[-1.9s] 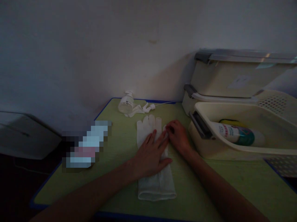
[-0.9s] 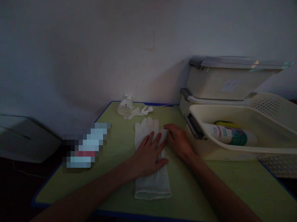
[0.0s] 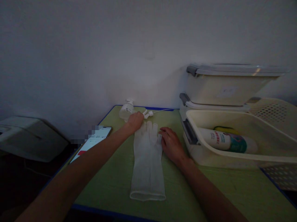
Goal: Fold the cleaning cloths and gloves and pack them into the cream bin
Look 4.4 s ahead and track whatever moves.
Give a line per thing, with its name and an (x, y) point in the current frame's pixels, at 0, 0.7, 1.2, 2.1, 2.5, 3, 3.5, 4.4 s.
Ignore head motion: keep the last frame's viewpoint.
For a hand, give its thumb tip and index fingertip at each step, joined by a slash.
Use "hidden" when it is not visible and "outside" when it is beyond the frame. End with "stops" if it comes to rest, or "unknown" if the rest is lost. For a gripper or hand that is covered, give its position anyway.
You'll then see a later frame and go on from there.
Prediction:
white rubber glove: (135, 114) (130, 111) (136, 117) (136, 117) (131, 114) (135, 104) (137, 107) (142, 119)
clear pump bottle: (127, 110) (125, 110) (123, 110) (115, 105) (115, 108) stops
left hand: (140, 117)/(141, 118) (136, 97)/(136, 98) (129, 108)/(123, 109) (122, 108)/(111, 98) (147, 116)/(145, 115) (133, 83)/(131, 85) unknown
right hand: (164, 138)/(156, 133) (162, 138)/(155, 135) (163, 138)/(155, 135) (162, 138)/(155, 135) (162, 137)/(155, 135) (162, 137)/(155, 134) (159, 134)/(158, 131) (152, 123)/(163, 102)

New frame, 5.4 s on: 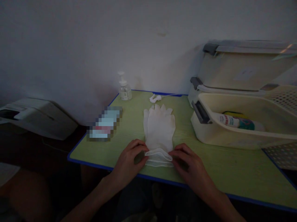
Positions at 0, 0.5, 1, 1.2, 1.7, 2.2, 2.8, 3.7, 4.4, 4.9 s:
white rubber glove: (146, 133) (146, 133) (146, 133) (146, 133) (146, 133) (147, 132) (163, 105) (169, 94) (156, 107) (170, 93)
white rubber glove: (160, 131) (160, 131) (161, 132) (161, 132) (161, 132) (161, 132) (166, 102) (176, 81) (161, 96) (170, 91)
left hand: (147, 155)/(150, 153) (147, 159)/(152, 160) (146, 158)/(151, 155) (147, 159)/(152, 158) (146, 159)/(151, 159) (147, 155)/(148, 159) (152, 90)/(148, 92) (167, 25)/(166, 32) (162, 29)/(161, 26) (153, 92)/(157, 91)
right hand: (175, 157)/(168, 157) (175, 163)/(170, 162) (177, 159)/(173, 163) (177, 163)/(169, 164) (172, 163)/(167, 164) (178, 158)/(171, 162) (191, 92)/(188, 96) (222, 32)/(211, 37) (199, 40)/(195, 38) (188, 92)/(182, 85)

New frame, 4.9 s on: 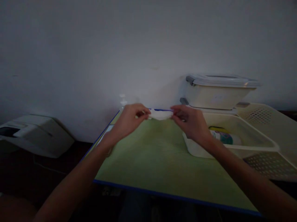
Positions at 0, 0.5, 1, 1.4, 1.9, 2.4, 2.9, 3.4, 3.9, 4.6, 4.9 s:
white rubber glove: (161, 116) (157, 151) (158, 160) (158, 162) (158, 159) (158, 160) stops
white rubber glove: (161, 114) (157, 149) (158, 157) (158, 160) (158, 157) stops
left hand: (148, 116)/(150, 116) (149, 173)/(153, 179) unknown
right hand: (173, 117)/(168, 112) (177, 175)/(169, 177) (176, 168)/(171, 172) (166, 138)/(165, 137) (171, 139)/(168, 137) (172, 140)/(164, 136) (165, 144)/(156, 142) (162, 147)/(156, 146) stops

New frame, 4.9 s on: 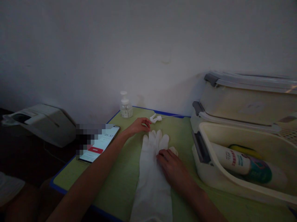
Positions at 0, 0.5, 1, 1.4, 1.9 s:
left hand: (150, 130)/(151, 125) (151, 132)/(151, 127) (154, 132)/(153, 131) (153, 129)/(154, 130) (161, 133)/(159, 131)

